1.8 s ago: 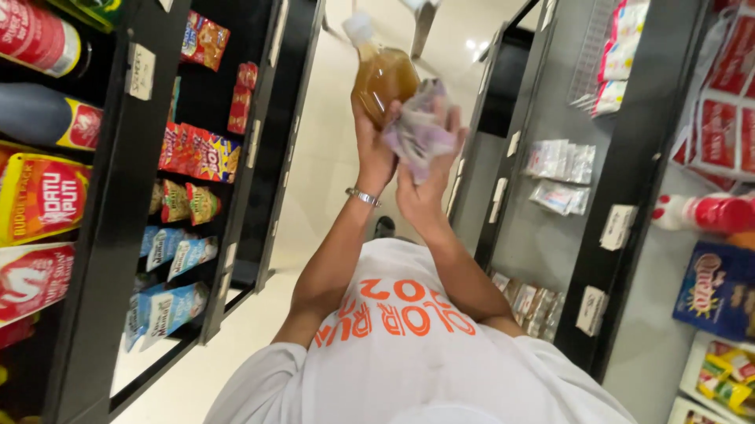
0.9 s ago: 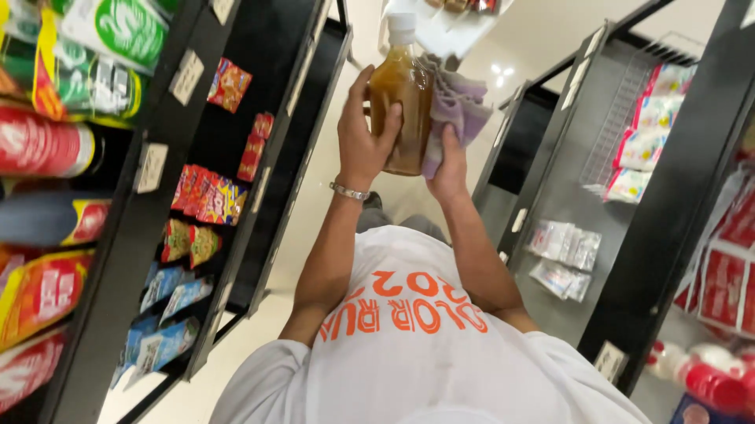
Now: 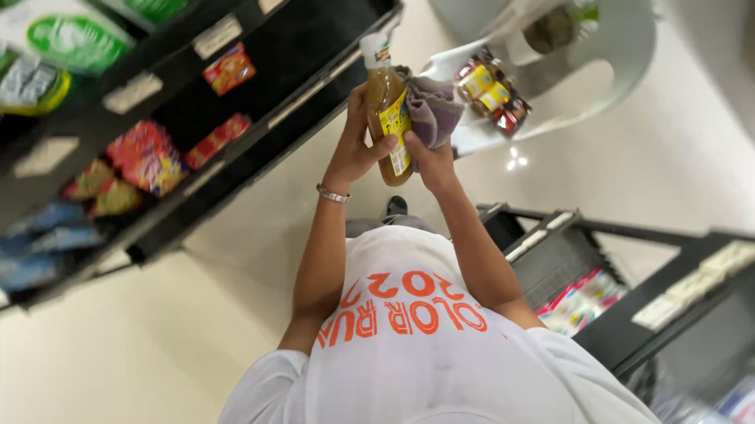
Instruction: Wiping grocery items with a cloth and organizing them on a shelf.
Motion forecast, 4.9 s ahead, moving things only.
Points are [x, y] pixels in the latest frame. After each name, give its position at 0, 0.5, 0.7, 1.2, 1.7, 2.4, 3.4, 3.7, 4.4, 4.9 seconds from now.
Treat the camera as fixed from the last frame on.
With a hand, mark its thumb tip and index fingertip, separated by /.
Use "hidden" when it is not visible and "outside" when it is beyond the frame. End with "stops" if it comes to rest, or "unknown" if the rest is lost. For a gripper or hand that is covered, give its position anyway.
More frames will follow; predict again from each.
purple and grey cloth: [432, 108] outside outside outside outside outside outside outside [396, 77] [434, 75]
amber bottle with yellow label: [388, 118] [364, 17] [327, 23] [299, 15] outside outside outside [237, 34] stops
left hand: [397, 138]/[379, 84] outside [333, 3]/outside outside outside outside outside outside [390, 66]/[390, 64] [423, 70]/[420, 65]
right hand: [406, 140]/[409, 120] outside [359, 10]/outside outside outside outside outside outside [404, 72]/[396, 71] [432, 70]/[434, 78]

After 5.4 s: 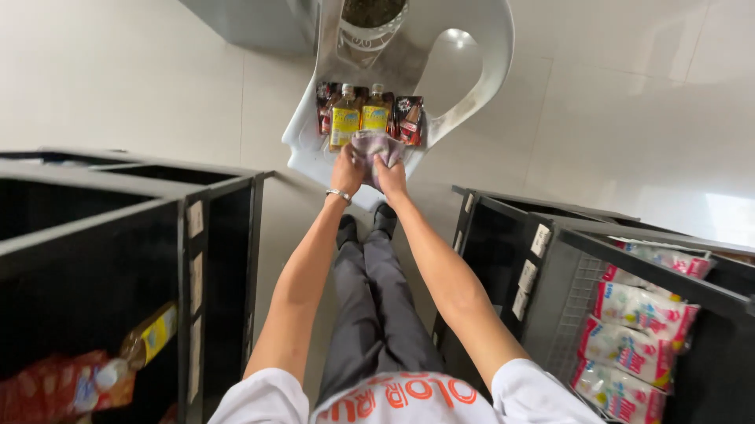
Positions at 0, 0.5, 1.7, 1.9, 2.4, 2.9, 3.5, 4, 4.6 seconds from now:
purple and grey cloth: [377, 153] [378, 142] [476, 82] [616, 51] outside outside outside outside hidden
amber bottle with yellow label: [344, 120] [347, 120] [410, 147] [473, 158] [505, 333] outside outside outside outside
left hand: [359, 159]/[351, 144] [350, 142]/[332, 128] [399, 182]/[387, 161] [459, 190]/[448, 140] [510, 301]/[515, 209] outside outside outside outside
right hand: [371, 155]/[380, 156] [371, 145]/[380, 144] [465, 97]/[454, 97] [565, 107]/[562, 127] [644, 410]/[749, 371] outside outside outside unknown

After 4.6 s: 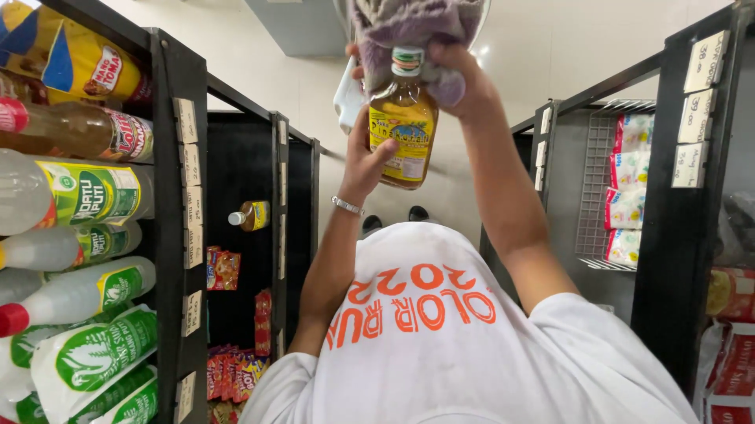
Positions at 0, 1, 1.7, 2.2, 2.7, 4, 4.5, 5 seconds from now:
purple and grey cloth: [415, 33] [363, 53] [366, 133] [379, 74] [418, 56] [337, 97] [300, 110] [322, 90]
amber bottle with yellow label: [402, 127] [392, 153] [352, 63] [364, 99] [364, 90] [309, 110] [308, 148] [300, 140]
left hand: [396, 143]/[385, 104] [359, 103]/[381, 84] [345, 89]/[376, 83] [353, 101]/[376, 80] [342, 98]/[357, 72] [294, 116]/[301, 72] [301, 136]/[291, 110] [278, 132]/[300, 136]
right hand: [430, 63]/[377, 22] [364, 90]/[352, 62] [361, 169]/[354, 133] [397, 117]/[367, 77] [409, 95]/[402, 66] [337, 148]/[334, 87] [317, 141]/[282, 109] [334, 106]/[321, 109]

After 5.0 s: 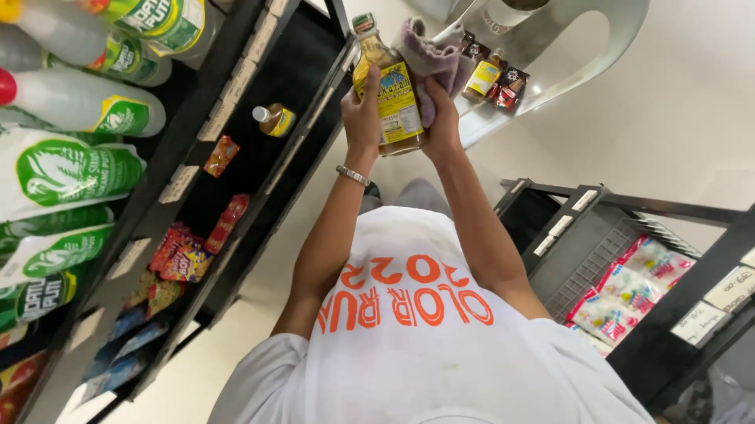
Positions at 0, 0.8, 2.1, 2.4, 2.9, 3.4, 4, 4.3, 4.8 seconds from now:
purple and grey cloth: [433, 65] [372, 151] [232, 41] [227, 34] [225, 35] [224, 34] [275, 3] [387, 52] [434, 148]
amber bottle with yellow label: [388, 94] [348, 101] [259, 76] [260, 75] [260, 78] [252, 74] [245, 37] [255, 136] [255, 136]
left hand: [378, 74]/[388, 91] [348, 126]/[318, 118] [234, 73]/[206, 51] [226, 64]/[213, 51] [232, 66]/[216, 55] [227, 68]/[201, 48] [245, 15]/[200, 2] [356, 30]/[358, 35] [425, 126]/[419, 118]
right hand: [434, 87]/[418, 81] [365, 132]/[357, 141] [240, 70]/[221, 43] [239, 61]/[222, 39] [236, 62]/[220, 40] [231, 59]/[212, 33] [283, 21]/[286, 14] [388, 72]/[399, 56] [439, 147]/[433, 142]

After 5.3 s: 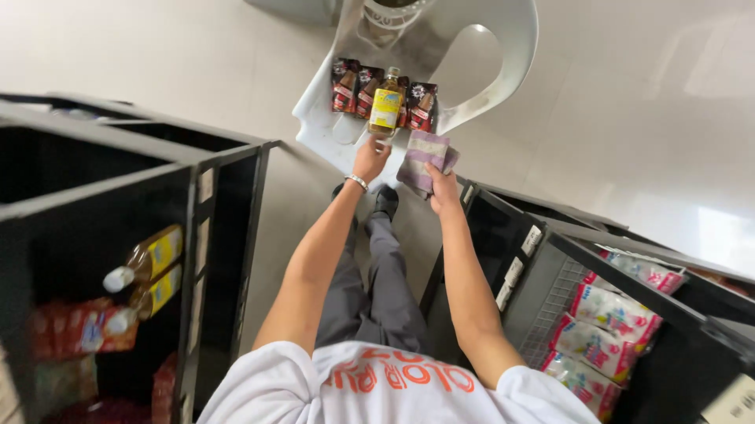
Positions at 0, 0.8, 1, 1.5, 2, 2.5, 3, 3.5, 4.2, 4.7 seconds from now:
purple and grey cloth: [426, 160] [418, 138] [418, 136] [478, 157] [507, 257] [520, 404] outside outside outside outside
amber bottle with yellow label: [386, 105] [396, 116] [404, 125] [473, 111] [442, 308] outside outside outside [396, 419] outside
left hand: [392, 147]/[386, 140] [403, 140]/[381, 116] [409, 145]/[385, 122] [462, 143]/[454, 94] [477, 322]/[472, 263] outside/[436, 420] outside/[380, 419] outside outside/[391, 396] outside
right hand: [425, 158]/[438, 157] [409, 139]/[412, 142] [411, 134]/[409, 139] [458, 172]/[478, 142] [485, 313]/[479, 245] [571, 415]/[525, 396] outside outside outside outside

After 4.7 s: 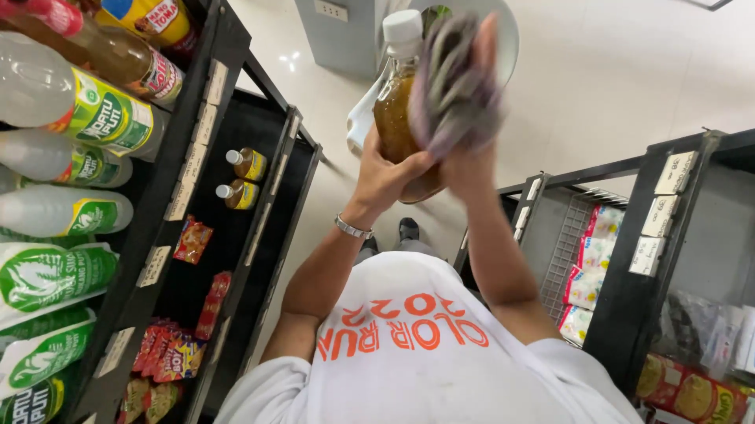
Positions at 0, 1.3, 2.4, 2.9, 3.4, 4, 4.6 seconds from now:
purple and grey cloth: [455, 85] [431, 139] [400, 100] [380, 143] [368, 89] [332, 116] [250, 240]
amber bottle with yellow label: [405, 118] [365, 98] [344, 111] [318, 136] [314, 151] [249, 151] [197, 286]
left hand: [434, 161]/[417, 110] [362, 98]/[365, 92] [351, 123]/[335, 72] [329, 132]/[302, 126] [314, 144]/[300, 129] [231, 157]/[214, 139] [220, 273]/[166, 295]
right hand: [464, 117]/[458, 93] [415, 143]/[408, 156] [385, 121]/[379, 149] [370, 171]/[357, 188] [372, 124]/[360, 99] [360, 111]/[314, 113] [249, 222]/[230, 233]

